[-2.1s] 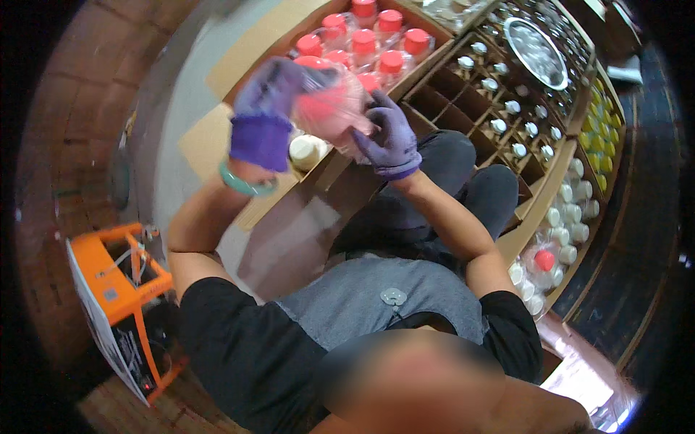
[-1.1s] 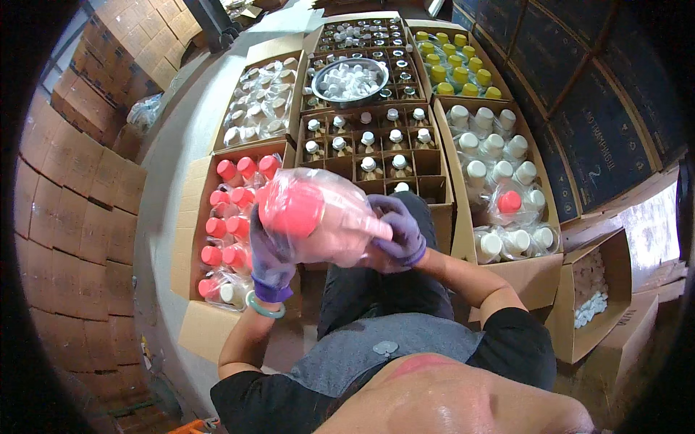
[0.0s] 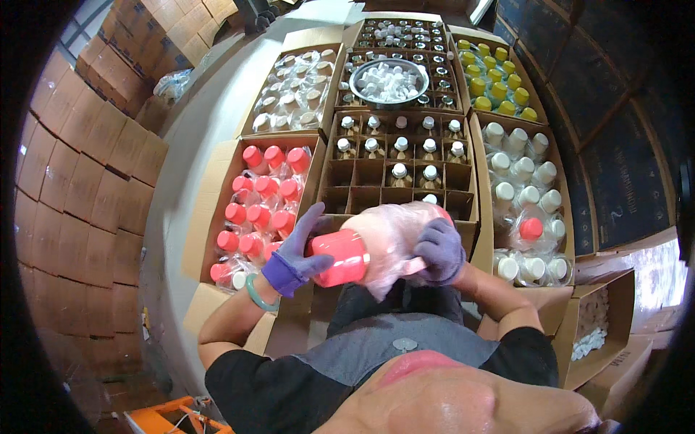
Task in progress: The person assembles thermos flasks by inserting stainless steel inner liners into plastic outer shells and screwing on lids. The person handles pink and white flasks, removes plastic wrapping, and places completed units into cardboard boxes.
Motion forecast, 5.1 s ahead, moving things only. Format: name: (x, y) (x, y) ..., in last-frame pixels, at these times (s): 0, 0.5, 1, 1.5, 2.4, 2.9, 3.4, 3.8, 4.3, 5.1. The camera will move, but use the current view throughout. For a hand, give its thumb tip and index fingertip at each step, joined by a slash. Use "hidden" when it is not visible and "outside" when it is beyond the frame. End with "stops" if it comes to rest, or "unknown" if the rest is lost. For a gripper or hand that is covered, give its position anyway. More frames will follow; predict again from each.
pink thermos shell with red top: (380, 241) (345, 210) (337, 202) (376, 253) (384, 258) (404, 299) stops
clear plastic bag: (396, 241) (401, 217) (386, 292) (404, 261) stops
red screw-on thermos base: (440, 215) (400, 179) (386, 162) (445, 245) (459, 257) (422, 217) (428, 205) (423, 200) (428, 183) (450, 191)
left hand: (335, 266)/(325, 208) (301, 241)/(284, 209) (276, 238)/(282, 216) (311, 241)/(317, 225) (310, 244)/(323, 237) (380, 226)/(388, 208) (404, 218)/(421, 198) (403, 206)/(418, 184) (414, 194)/(421, 168) (400, 181)/(402, 167)
right hand: (405, 265)/(418, 254) (414, 209)/(415, 191) (409, 274)/(402, 265) (450, 268)/(443, 211) (467, 287)/(471, 222) (418, 258)/(434, 178) (444, 218)/(422, 176) (435, 205)/(417, 177) (439, 190)/(429, 160) (439, 198)/(457, 175)

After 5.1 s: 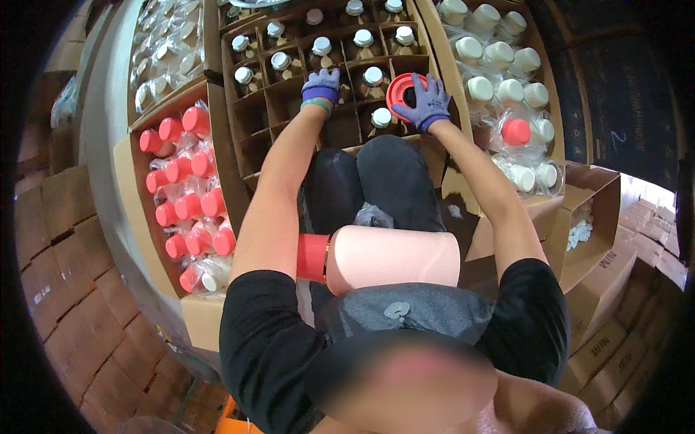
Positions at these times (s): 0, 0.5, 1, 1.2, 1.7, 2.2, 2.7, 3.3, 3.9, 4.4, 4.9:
pink thermos shell with red top: (389, 259) (389, 259) (389, 259) (379, 259) (357, 218) (367, 222) (370, 226) (378, 232) (328, 217) (325, 211) (328, 206)
red screw-on thermos base: (408, 97) (414, 104) (414, 104) (414, 104) (414, 104) (414, 104) (414, 104) (414, 104) (403, 98) (402, 111) (403, 239)
silver thermos inner liner: (306, 101) (295, 100) (344, 233) (388, 192) (455, 205) hidden hidden hidden (362, 209) (353, 196) hidden
left hand: (334, 92)/(333, 73) (236, 131)/(243, 135) (299, 294)/(243, 253) (321, 289)/(306, 243) (316, 280)/(291, 240) (320, 282)/(295, 241) (310, 285)/(280, 225) (305, 287)/(277, 247) (257, 249)/(271, 235) (259, 237)/(272, 224) (256, 231)/(270, 223)
right hand: (394, 109)/(414, 73) (404, 140)/(407, 113) (415, 212)/(391, 138) (467, 181)/(448, 141) (485, 221)/(496, 162) (428, 226)/(426, 192) (430, 237)/(425, 206) (431, 243)/(427, 211) (408, 123)/(399, 72) (411, 144)/(404, 65) (425, 268)/(392, 201)

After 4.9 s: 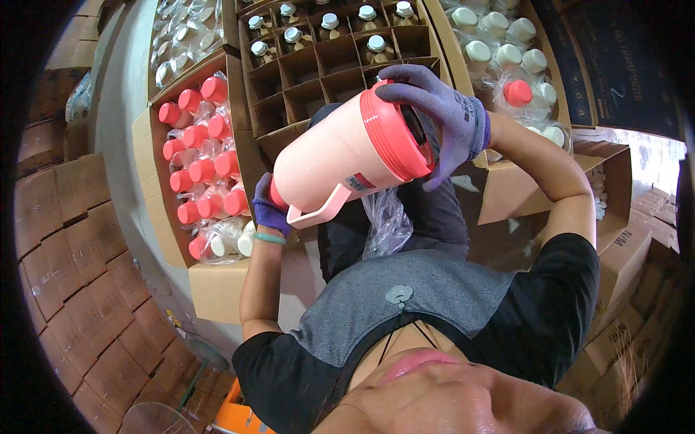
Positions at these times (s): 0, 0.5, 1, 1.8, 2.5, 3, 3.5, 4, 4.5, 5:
pink thermos shell with red top: (337, 157) (342, 159) (337, 157) (368, 152) (390, 168) (381, 163) (369, 167) (369, 167) (338, 182) (363, 184)
red screw-on thermos base: (399, 131) (411, 143) (405, 148) (479, 134) (497, 170) (489, 163) (472, 171) (468, 165) (421, 162) (435, 171)
left hand: (265, 176)/(279, 170) (266, 174)/(280, 166) (268, 167)/(287, 159) (225, 176)/(245, 138) (260, 197)/(256, 133) (242, 167)/(268, 138) (248, 159)/(276, 139) (264, 183)/(267, 149) (266, 193)/(283, 176) (265, 215)/(269, 181)
right hand: (428, 181)/(384, 89) (437, 177)/(399, 107) (434, 175)/(390, 129) (466, 157)/(445, 84) (478, 179)/(468, 91) (468, 186)/(464, 113) (460, 205)/(477, 102) (451, 195)/(449, 106) (441, 180)/(426, 131) (436, 165)/(433, 149)

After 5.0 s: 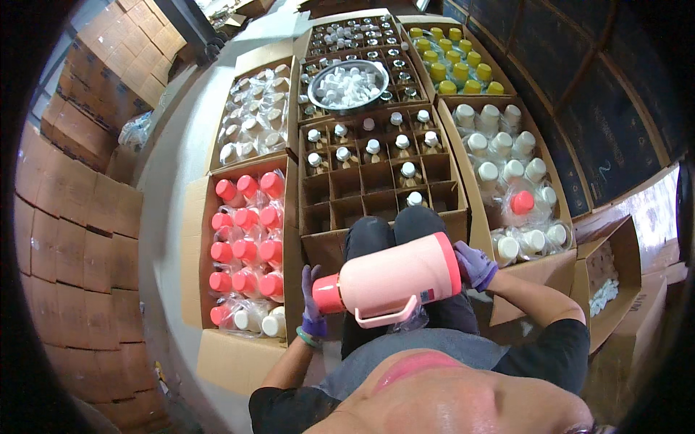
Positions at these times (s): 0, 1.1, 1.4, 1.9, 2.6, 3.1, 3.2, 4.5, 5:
pink thermos shell with red top: (391, 278) (407, 274) (397, 268) (409, 258) (380, 277) (391, 260) (387, 257) (389, 258) (375, 289)
red screw-on thermos base: (448, 264) (471, 254) (471, 259) (482, 245) (446, 265) (462, 246) (460, 243) (446, 227) (351, 246)
left hand: (305, 292)/(311, 268) (331, 313)/(321, 263) (297, 257)/(325, 253) (315, 268)/(311, 238) (312, 276)/(329, 271) (288, 284)/(285, 242) (277, 276)/(291, 242) (319, 294)/(331, 270) (310, 251)/(323, 237)
right hand: (450, 266)/(449, 254) (450, 263)/(450, 241) (463, 259)/(460, 236) (470, 237)/(473, 220) (461, 268)/(450, 251) (455, 247)/(449, 234) (458, 251)/(453, 233) (446, 231)/(440, 212) (383, 257)/(358, 224)

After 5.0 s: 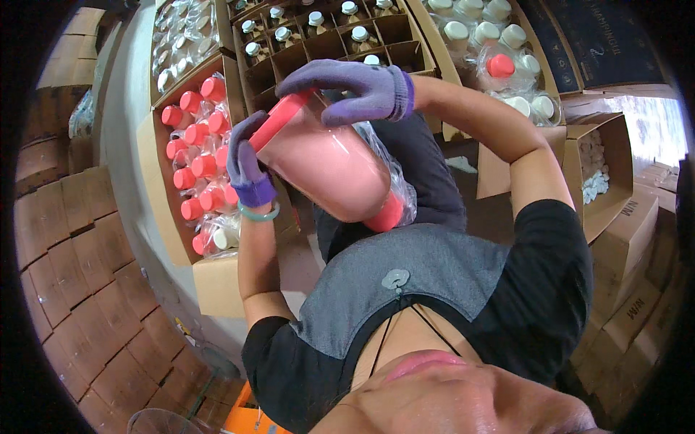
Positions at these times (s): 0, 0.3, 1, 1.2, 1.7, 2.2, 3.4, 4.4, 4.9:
pink thermos shell with red top: (329, 166) (324, 168) (351, 128) (351, 128) (351, 128) (326, 116) (500, 62) (473, 65) (473, 65)
clear plastic bag: (396, 187) (402, 191) (319, 13) (307, 24) (328, 73) (320, 97) (489, 62) (478, 79) (478, 79)
red screw-on thermos base: (280, 119) (264, 138) (325, 69) (325, 69) (325, 69) (298, 47) hidden hidden hidden
cream white thermos shell: (456, 33) (456, 33) (456, 33) (456, 33) (456, 33) (456, 33) (456, 33) (455, 39) (470, 18)
left hand: (242, 141)/(258, 120) (222, 160)/(243, 160) (312, 21)/outside (271, 53)/(263, 46) (330, 155)/(329, 149) (359, 205)/(335, 185) (319, 127)/(327, 108) (316, 119)/(319, 105) (301, 124)/(303, 109)
right hand: (326, 123)/(287, 91) (379, 145)/(368, 126) (329, 5)/outside (354, 16)/outside (415, 135)/(399, 126) (398, 184)/(383, 172) (503, 85)/(510, 82) (462, 57)/(470, 54) (484, 37)/(492, 33)

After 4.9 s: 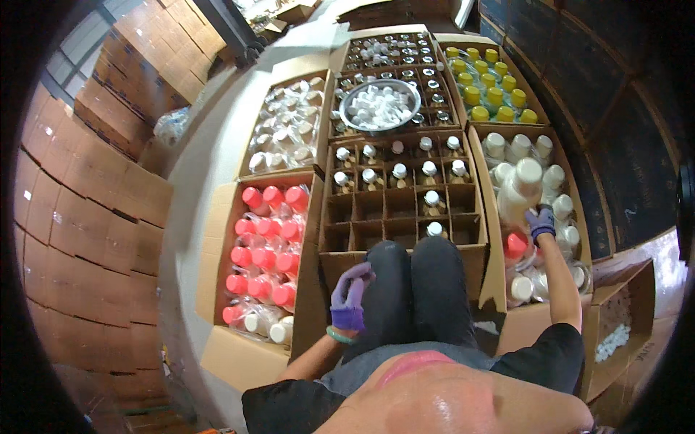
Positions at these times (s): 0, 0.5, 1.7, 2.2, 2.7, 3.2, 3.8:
cream white thermos shell: (519, 195) (385, 273) (478, 295) (391, 291) (383, 298) (376, 239) (378, 277)
clear plastic bag: (514, 206) (372, 284) (400, 284) (380, 337) stops
cream screw-on thermos base: hidden hidden (416, 314) (436, 292) (472, 245) (419, 189) (449, 257)
left hand: (359, 281)/(364, 269) (372, 304)/(341, 253) (395, 339)/(403, 327) (336, 303)/(338, 243) (359, 323)/(335, 270) (347, 290)/(314, 259) (289, 275)/(316, 264)
right hand: (529, 211)/(536, 205) (430, 282)/(430, 264) (515, 263)/(510, 252) (432, 257)/(432, 246) (424, 291)/(396, 277) (409, 301)/(398, 275) (445, 296)/(444, 219)

